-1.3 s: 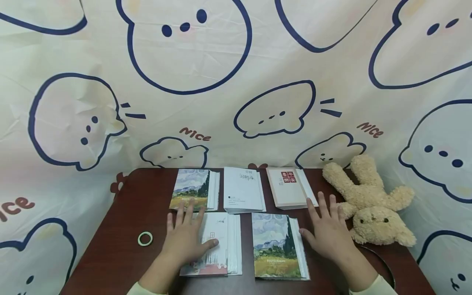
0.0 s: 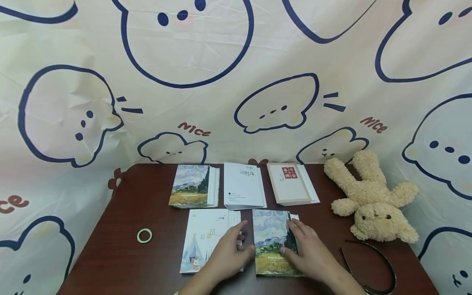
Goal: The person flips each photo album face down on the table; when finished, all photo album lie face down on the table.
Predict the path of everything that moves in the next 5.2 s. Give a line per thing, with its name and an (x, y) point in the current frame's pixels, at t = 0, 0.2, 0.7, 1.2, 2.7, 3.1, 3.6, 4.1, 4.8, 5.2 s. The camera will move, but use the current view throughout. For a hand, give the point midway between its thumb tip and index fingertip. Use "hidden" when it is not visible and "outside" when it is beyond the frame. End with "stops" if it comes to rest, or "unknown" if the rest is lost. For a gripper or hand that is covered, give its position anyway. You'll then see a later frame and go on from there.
landscape painting photo album with green spine: (278, 243) (278, 243) (275, 242) (275, 241) (268, 233) (263, 233) (259, 232) (262, 231) (271, 232) (275, 233)
left hand: (247, 233) (250, 235) (251, 234) (248, 234) (247, 228) (248, 228) (249, 226) (251, 225) (259, 230) (262, 237)
right hand: (278, 234) (276, 236) (272, 239) (270, 238) (263, 232) (262, 231) (259, 231) (265, 226) (276, 223) (281, 224)

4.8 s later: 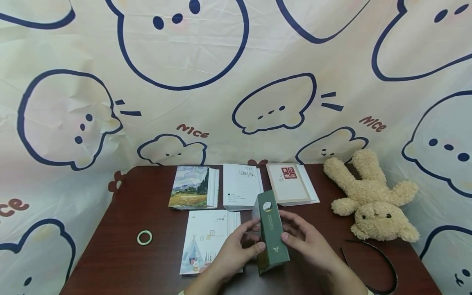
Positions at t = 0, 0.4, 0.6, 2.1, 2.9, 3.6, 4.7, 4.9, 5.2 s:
landscape painting photo album with green spine: (270, 232) (274, 233) (276, 234) (280, 238) stops
left hand: (258, 231) (261, 237) (261, 242) (259, 247) (257, 246) (254, 243) (224, 232) (217, 233) (208, 233)
right hand: (275, 223) (280, 224) (284, 224) (297, 231) (296, 236) (291, 232) (256, 230) (247, 232) (235, 232)

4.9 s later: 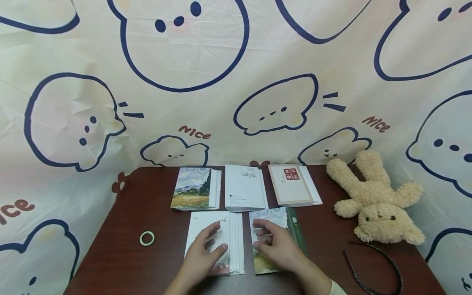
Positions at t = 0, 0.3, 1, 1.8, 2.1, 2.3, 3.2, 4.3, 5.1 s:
white tent illustration photo album with blue spine: (214, 243) (214, 243) (213, 243) (214, 243) (214, 243) (212, 244) (204, 246) (204, 244) (204, 242)
left hand: (219, 234) (210, 233) (190, 237) (189, 240) (189, 240) (187, 240) (177, 238) (175, 242) (184, 238)
right hand: (249, 233) (236, 234) (219, 243) (216, 245) unknown

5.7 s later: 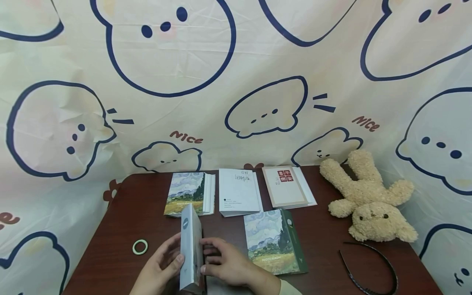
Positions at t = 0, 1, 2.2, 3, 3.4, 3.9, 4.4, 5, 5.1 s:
white tent illustration photo album with blue spine: (192, 249) (200, 249) (212, 249) (216, 250) (217, 250) (213, 251) stops
left hand: (179, 242) (192, 241) (206, 247) (205, 252) (204, 253) (199, 253) unknown
right hand: (196, 253) (203, 242) (221, 234) (232, 236) (234, 237) (231, 244) stops

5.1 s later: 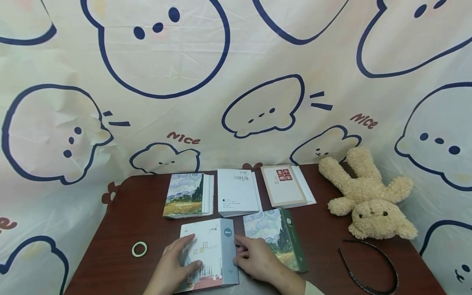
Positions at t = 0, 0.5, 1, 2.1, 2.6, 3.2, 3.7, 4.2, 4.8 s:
left hand: (194, 249) (199, 243) (207, 240) (239, 228) (248, 220) (256, 208) (261, 202) (268, 196) (269, 194)
right hand: (229, 247) (229, 246) (232, 241) (260, 225) (276, 214) (289, 203) (290, 196) (290, 190) (289, 192)

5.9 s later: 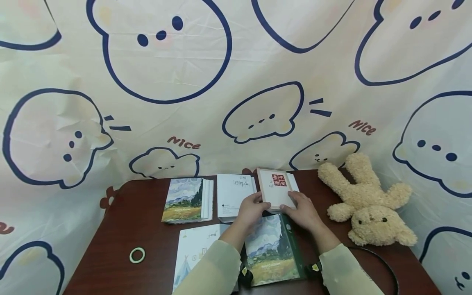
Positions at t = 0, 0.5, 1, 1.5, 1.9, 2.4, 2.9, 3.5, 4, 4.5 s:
beige photo album with red square emblem: (278, 189) (275, 188) (273, 187) (269, 186) (266, 185) (263, 183) (264, 182) (267, 182) (272, 182) (277, 182)
left hand: (261, 198) (258, 194) (257, 190) (255, 189) (254, 186) (254, 185) (256, 185) (261, 185) (266, 191) (270, 202)
right hand: (281, 199) (278, 197) (275, 196) (271, 196) (268, 194) (265, 195) (264, 196) (270, 187) (275, 186) (283, 186)

